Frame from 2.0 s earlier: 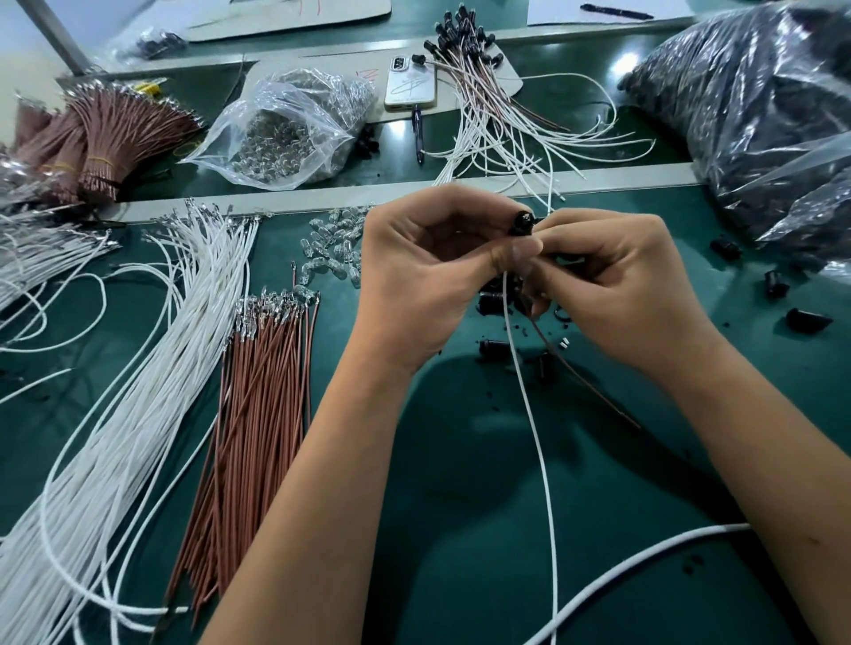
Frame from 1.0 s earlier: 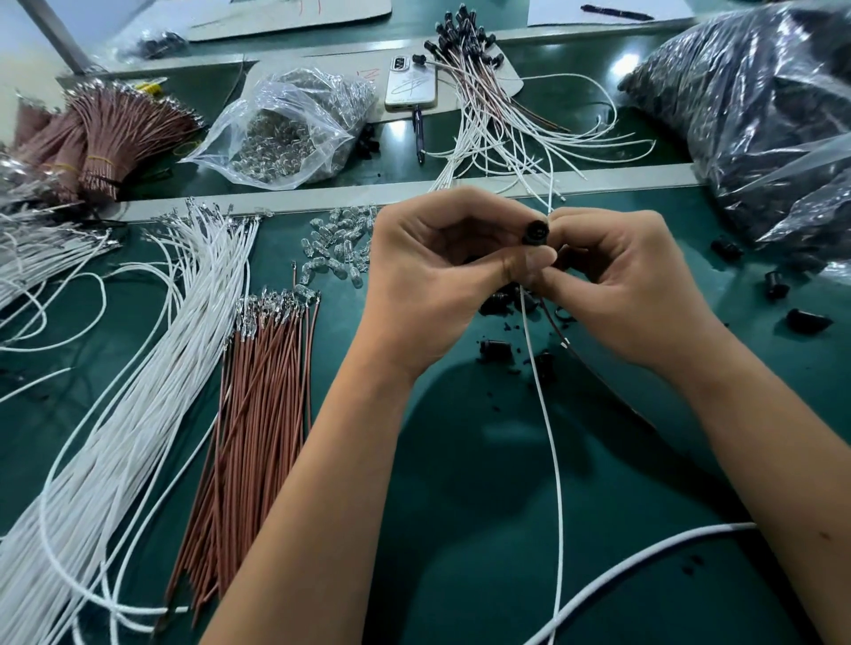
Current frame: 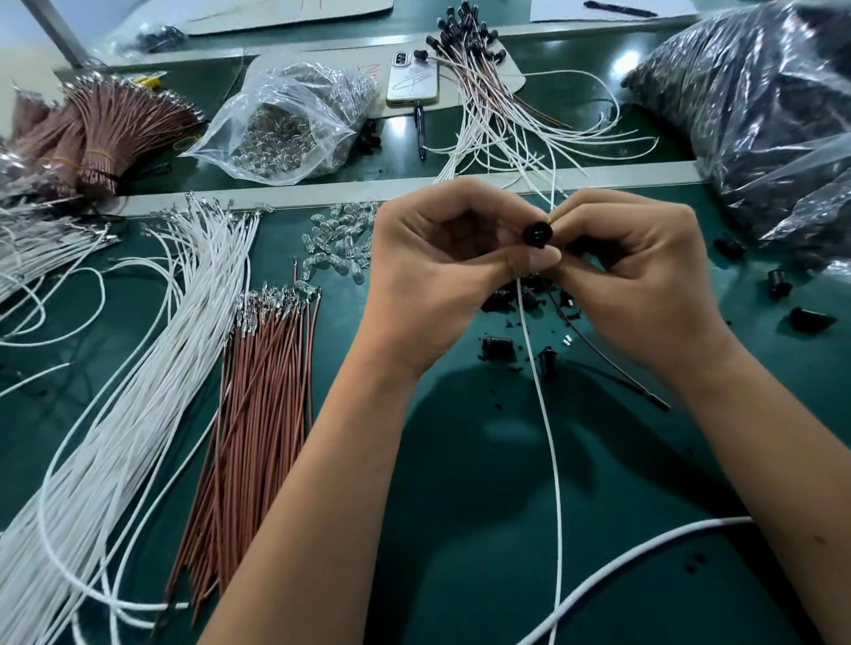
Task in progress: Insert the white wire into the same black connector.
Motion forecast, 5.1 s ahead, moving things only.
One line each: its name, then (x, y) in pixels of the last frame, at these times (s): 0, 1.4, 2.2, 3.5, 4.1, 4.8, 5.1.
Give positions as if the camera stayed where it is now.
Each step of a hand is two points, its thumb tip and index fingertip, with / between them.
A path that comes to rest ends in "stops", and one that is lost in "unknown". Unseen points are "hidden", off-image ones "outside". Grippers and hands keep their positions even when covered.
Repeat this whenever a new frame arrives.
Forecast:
black connector with white and brown leads: (537, 235) (532, 229) (534, 231) (397, 160) (310, 208) (472, 222) (531, 232)
small clear glass bulb: hidden hidden hidden hidden hidden (503, 210) (544, 221)
left hand: (552, 265)/(543, 205) (540, 263)/(525, 223) (548, 262)/(537, 211) (414, 179)/(422, 177) (324, 218)/(323, 226) (472, 238)/(471, 226) (518, 246)/(527, 226)
right hand: (522, 254)/(527, 253) (510, 278)/(534, 290) (531, 250)/(528, 249) (536, 374)/(552, 347) (417, 215)/(402, 204) (514, 212)/(504, 198) (551, 210)/(554, 216)

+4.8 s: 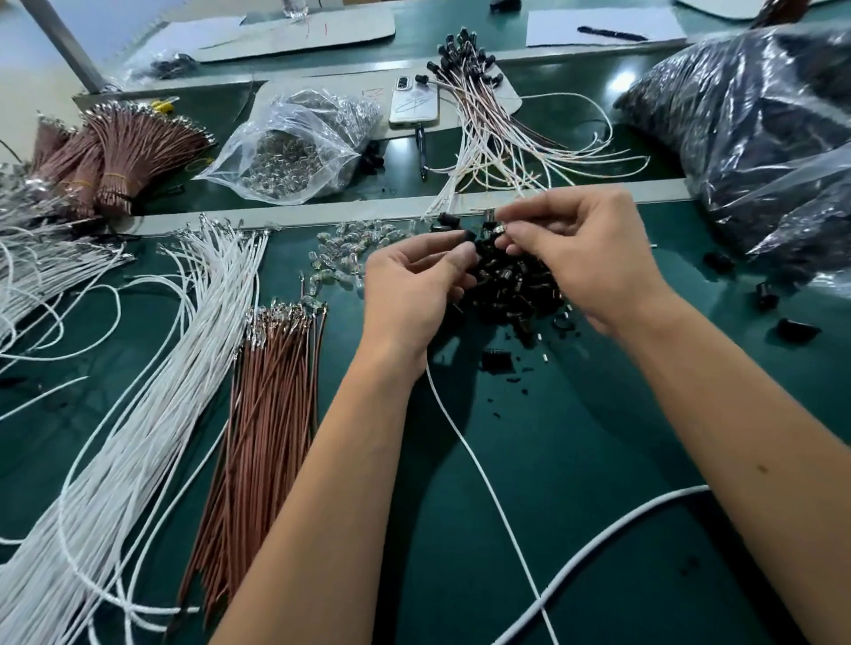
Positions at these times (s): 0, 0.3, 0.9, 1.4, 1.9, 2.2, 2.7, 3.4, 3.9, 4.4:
black connector with white and brown leads: (469, 239) (525, 249) (522, 266) (522, 272) (524, 267) (525, 271) (510, 276) (525, 258) (520, 266) (518, 258)
small clear glass bulb: (499, 227) (537, 238) (529, 254) (529, 260) (529, 254) (532, 256) (523, 268) hidden hidden hidden
left hand: (469, 254)/(469, 243) (514, 261)/(521, 242) (514, 282)/(513, 260) (514, 285)/(514, 265) (516, 283)/(514, 256) (522, 290)/(518, 261) (518, 295)/(506, 273) (517, 275)/(504, 244) (524, 282)/(521, 263) (518, 277)/(510, 264)
right hand: (509, 229)/(499, 216) (544, 228)/(547, 233) (529, 260)/(533, 258) (530, 268)/(532, 263) (535, 263)/(538, 262) (538, 262)/(541, 263) (523, 278)/(532, 273) (535, 250)/(533, 260) (529, 259)/(536, 271) (538, 245)/(521, 252)

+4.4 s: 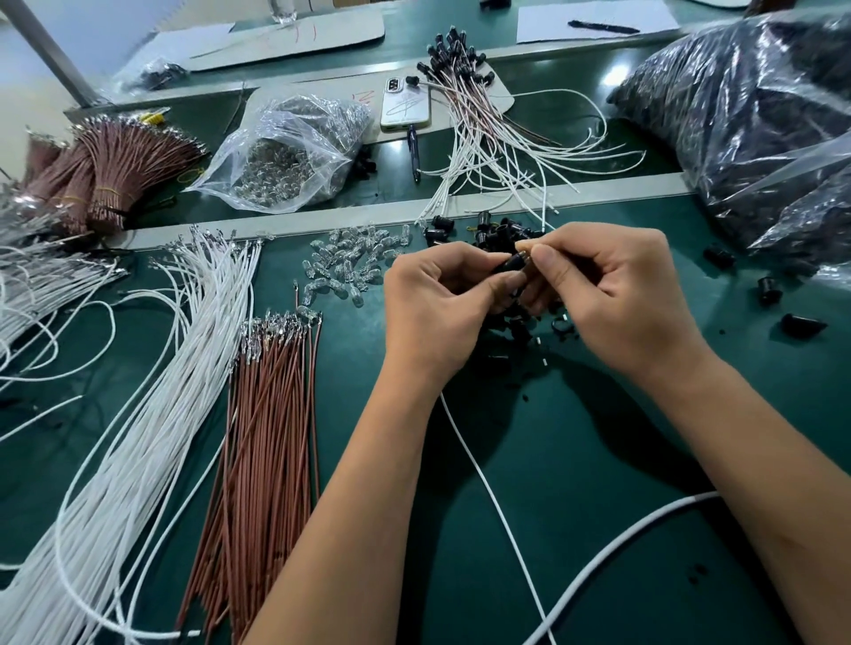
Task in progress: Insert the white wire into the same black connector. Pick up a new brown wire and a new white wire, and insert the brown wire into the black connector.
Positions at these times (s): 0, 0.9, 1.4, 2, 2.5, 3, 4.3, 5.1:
black connector with white and brown leads: (515, 262) (551, 197) outside (473, 44) hidden hidden hidden hidden
black plastic connector: hidden hidden hidden hidden hidden (419, 252) hidden (475, 222)
brown wire: hidden hidden hidden hidden hidden hidden (339, 459) (529, 134)
left hand: (515, 281)/(506, 268) (514, 252)/(494, 257) (512, 139)/(536, 163) (519, 103)/(515, 114) (305, 256)/(314, 247) (416, 255)/(418, 283) (230, 231)/(250, 242) (459, 213)/(473, 232)
right hand: (535, 248)/(517, 256) (549, 192)/(544, 200) (507, 46)/(495, 76) (484, 77)/(485, 84) (401, 254)/(400, 251) (457, 288)/(451, 295) (289, 342)/(301, 358) (498, 189)/(491, 203)

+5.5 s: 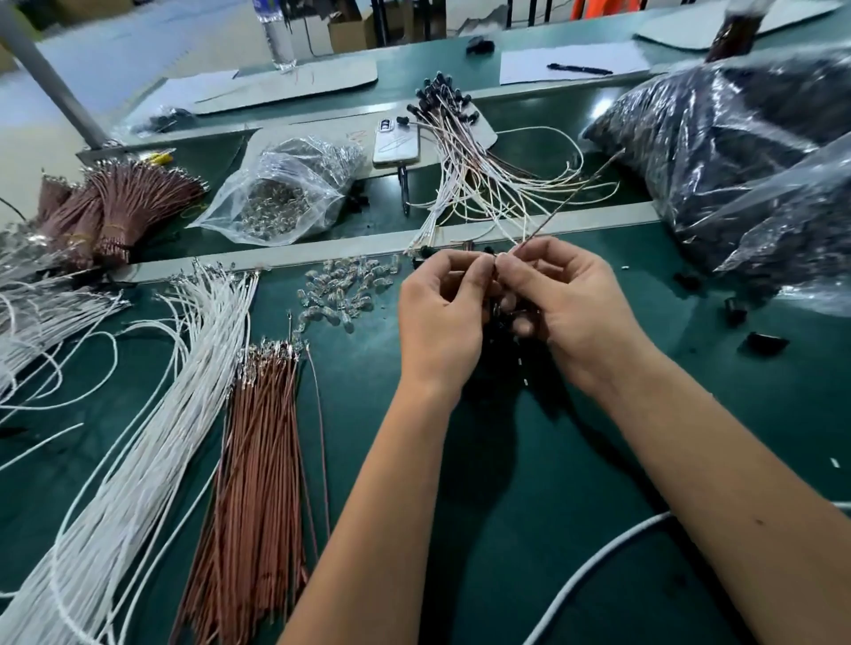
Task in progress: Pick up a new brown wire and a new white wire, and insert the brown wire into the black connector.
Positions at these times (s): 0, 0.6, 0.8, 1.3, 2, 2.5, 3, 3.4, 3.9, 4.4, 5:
black plastic connector: (493, 266) (472, 280) (483, 279) (484, 281) (494, 282) (475, 274) (423, 254) (448, 266) (471, 262) (466, 260) (206, 341)
brown wire: (558, 207) (578, 239) (589, 236) (599, 238) (604, 251) (480, 270) (434, 303) (474, 395) (498, 407) (480, 392) hidden
left hand: (483, 266)/(490, 274) (480, 297)/(475, 274) (481, 293)/(482, 271) (485, 291)/(470, 279) (503, 295)/(488, 280) (489, 284)/(465, 292) (410, 246)/(401, 260) (450, 258)/(432, 271) (490, 286)/(454, 274) (486, 281)/(452, 268) (236, 345)/(192, 334)
right hand: (496, 261)/(508, 268) (527, 254)/(543, 250) (532, 251)/(549, 247) (535, 251)/(554, 247) (513, 263)/(530, 262) (484, 275)/(488, 275) (463, 359)/(475, 365) (453, 384)/(463, 399) (465, 314)/(467, 328) (466, 305)/(471, 316) (211, 292)/(250, 290)

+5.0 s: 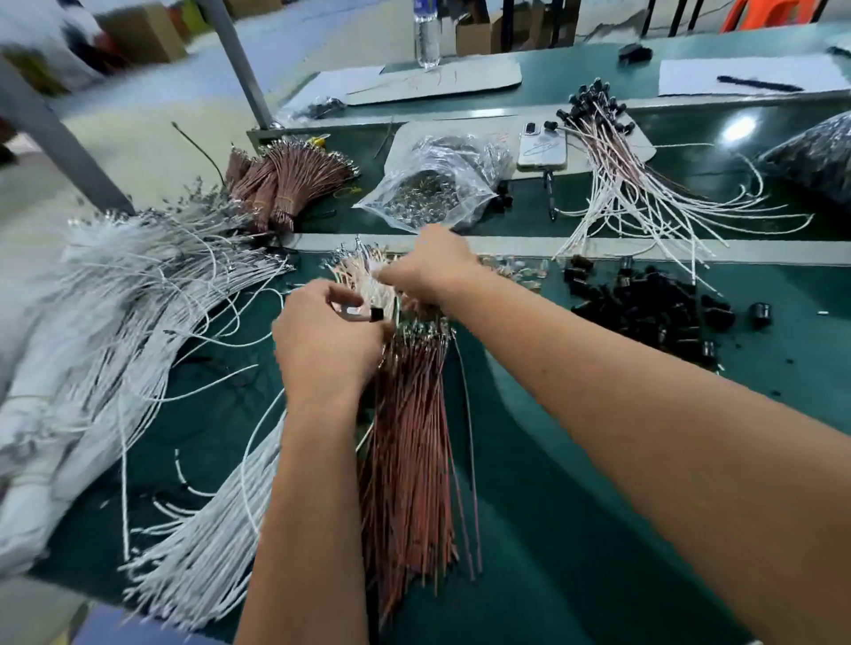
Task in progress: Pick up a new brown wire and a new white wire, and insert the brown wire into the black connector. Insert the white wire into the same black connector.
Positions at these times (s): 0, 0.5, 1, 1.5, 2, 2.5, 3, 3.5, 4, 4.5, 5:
black plastic connector: (376, 314) (396, 295) (633, 268) (659, 301) (674, 341) (688, 351) (688, 345) (695, 339) (717, 334) (714, 322) (674, 288)
brown wire: hidden hidden (595, 419) (638, 451) (615, 468) (598, 449) (587, 437) (572, 436) (597, 440) (626, 445) (658, 450)
white wire: (386, 286) (408, 258) (629, 325) (786, 271) (840, 248) (835, 251) outside (811, 268) (791, 244) (753, 257) (686, 345)
left hand: (400, 322)/(366, 305) (416, 313)/(390, 290) (646, 291)/(637, 274) (675, 322)/(665, 298) (677, 372)/(671, 341) (689, 380)/(691, 347) (694, 370)/(692, 341) (704, 362)/(698, 336) (723, 361)/(703, 329) (723, 348)/(697, 309) (694, 308)/(665, 289)
right hand: (377, 270)/(408, 273) (384, 205)/(395, 234) (708, 115)/(669, 171) (767, 297)/(743, 314) (759, 291)/(771, 284) (744, 299)/(758, 297) (748, 295)/(760, 297) (734, 308)/(712, 334) (731, 300)/(708, 312) (729, 302)/(703, 299) (679, 330)/(685, 340)

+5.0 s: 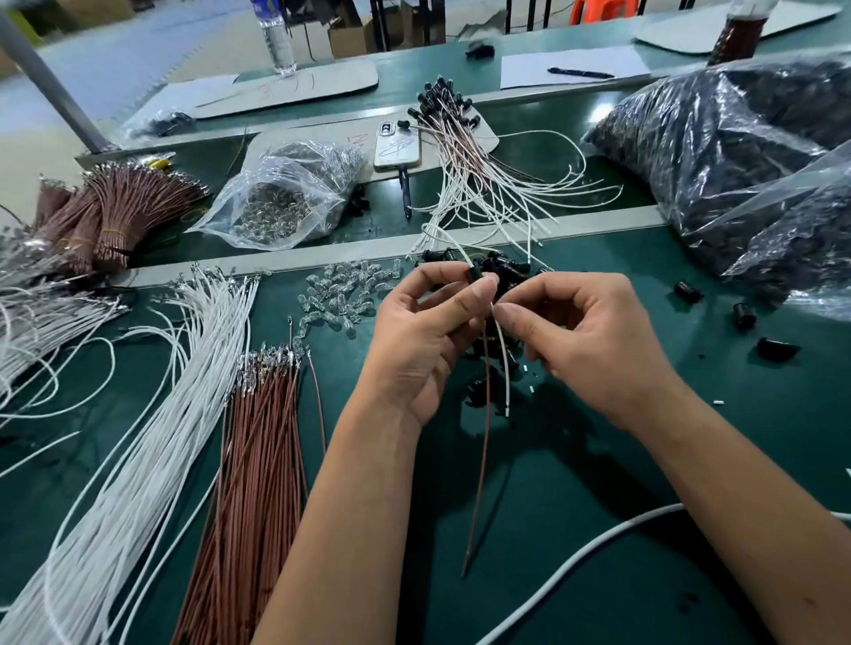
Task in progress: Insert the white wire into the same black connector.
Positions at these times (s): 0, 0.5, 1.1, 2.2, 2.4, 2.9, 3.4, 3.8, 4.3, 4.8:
black plastic connector: (476, 274) (444, 258) (463, 270) (504, 280) (509, 282) (513, 282) (504, 272) (504, 272) (511, 272) (517, 274)
brown wire: (485, 432) (472, 392) (468, 436) (480, 416) (485, 414) (479, 410) (493, 417) (494, 414) (499, 411) (503, 413)
white wire: (499, 326) (479, 353) (497, 423) (492, 456) (509, 460) (541, 455) (563, 455) (562, 455) (568, 463) (566, 464)
left hand: (492, 291)/(472, 276) (465, 273)/(444, 261) (480, 285)/(458, 274) (519, 306)/(498, 274) (526, 311)/(508, 274) (526, 312)/(491, 270) (523, 300)/(484, 263) (523, 293)/(485, 264) (532, 296)/(492, 268) (525, 297)/(511, 268)
right hand: (495, 311)/(499, 321) (497, 416)/(505, 421) (476, 376)/(491, 401) (499, 311)/(501, 322) (509, 303)/(512, 318) (509, 296)/(512, 311) (502, 308)/(500, 319) (508, 309)/(504, 305) (507, 313)/(525, 277) (507, 318)/(527, 286)

